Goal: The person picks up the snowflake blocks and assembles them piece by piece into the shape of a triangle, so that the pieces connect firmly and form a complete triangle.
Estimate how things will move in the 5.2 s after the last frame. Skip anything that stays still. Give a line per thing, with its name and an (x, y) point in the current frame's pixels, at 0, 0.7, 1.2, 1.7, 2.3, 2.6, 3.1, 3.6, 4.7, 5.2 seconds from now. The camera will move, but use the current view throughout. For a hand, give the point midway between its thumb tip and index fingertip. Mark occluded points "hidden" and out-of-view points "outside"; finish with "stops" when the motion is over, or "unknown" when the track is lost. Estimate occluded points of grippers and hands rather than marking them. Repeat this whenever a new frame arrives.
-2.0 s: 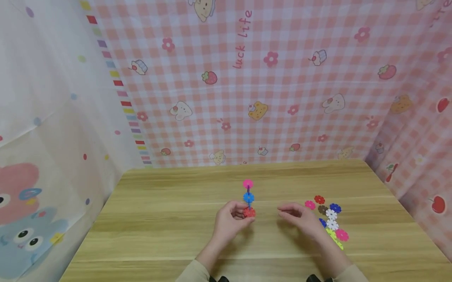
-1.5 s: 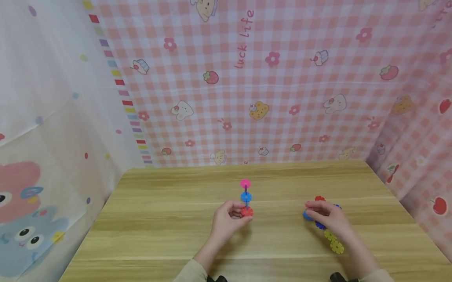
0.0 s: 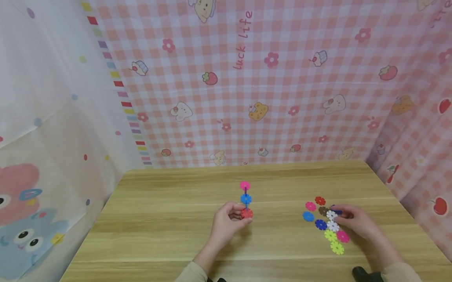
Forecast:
white snowflake block: (332, 215) (335, 213) (303, 209) (271, 214) (262, 213) (260, 212) (259, 211) (261, 209) (255, 210) (254, 211)
right hand: (326, 210) (332, 209) (300, 204) (271, 210) (262, 211) (261, 210) (261, 210) (262, 208) (269, 208) (309, 209)

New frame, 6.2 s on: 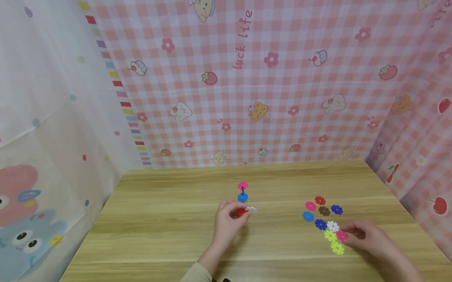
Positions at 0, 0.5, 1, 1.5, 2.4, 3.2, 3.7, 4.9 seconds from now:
white snowflake block: (251, 209) (252, 210) (252, 210) (253, 211) (256, 213) (257, 218) (256, 212) (252, 211)
pink snowflake block: (342, 236) (346, 233) (320, 223) (283, 215) (265, 215) (265, 219) (265, 215) (260, 212)
right hand: (335, 231) (339, 228) (315, 216) (279, 209) (263, 208) (263, 211) (264, 207) (261, 207)

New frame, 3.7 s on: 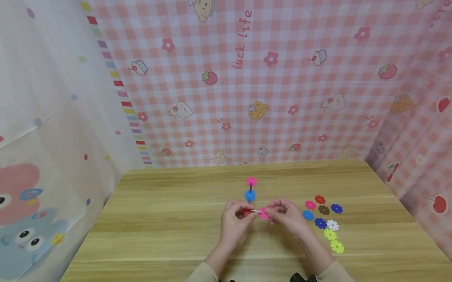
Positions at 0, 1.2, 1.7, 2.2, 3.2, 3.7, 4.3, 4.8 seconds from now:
multicolored snowflake block chain: (250, 198) (242, 199) (240, 199) stops
pink snowflake block: (265, 214) (259, 211) (256, 212) stops
white snowflake block: (333, 225) (333, 225) (333, 225) (333, 225) (333, 225) (333, 226) (337, 223) (315, 217)
right hand: (263, 206) (261, 205) (279, 208) (315, 213) (325, 221) (326, 221) (330, 218) (311, 213)

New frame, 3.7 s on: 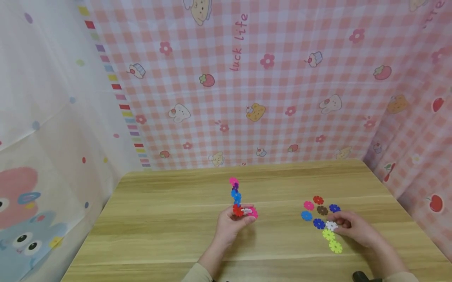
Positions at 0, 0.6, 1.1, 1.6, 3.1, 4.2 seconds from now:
white snowflake block: (331, 226) (335, 223) (313, 218) (274, 215) (264, 213) (261, 210)
right hand: (324, 222) (329, 219) (309, 213) (273, 212) (263, 213) (261, 208)

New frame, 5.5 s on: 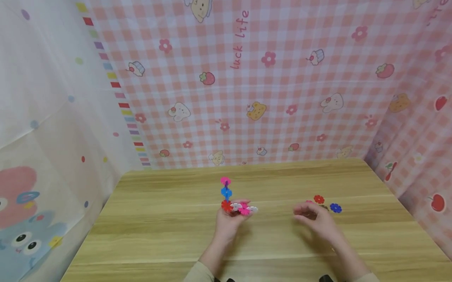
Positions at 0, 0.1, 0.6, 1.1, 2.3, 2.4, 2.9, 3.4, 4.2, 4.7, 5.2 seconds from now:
dark blue snowflake block: (320, 223) (320, 223) (320, 223) (319, 222) (309, 217) (300, 216) (270, 217) (264, 216) (262, 215) (262, 214) (259, 217)
left hand: (248, 203) (248, 203) (246, 203) (248, 204) (248, 206) (248, 206) (251, 207) (251, 207) (251, 206) (250, 206) (255, 210)
right hand: (290, 210) (297, 210) (315, 217) (314, 219) (305, 211) (296, 211) (269, 211) (262, 212) stops

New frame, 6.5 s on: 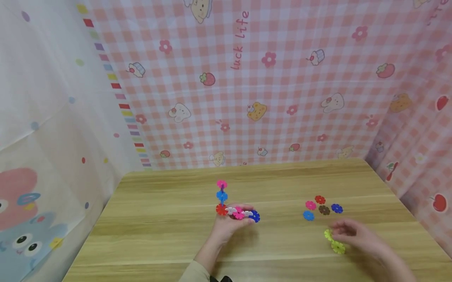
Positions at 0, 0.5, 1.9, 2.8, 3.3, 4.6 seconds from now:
yellow snowflake block: (338, 248) (338, 248) (337, 238) (308, 224) (280, 220) (268, 217)
right hand: (326, 227) (332, 236) (330, 233) (305, 216) (279, 214) (268, 214)

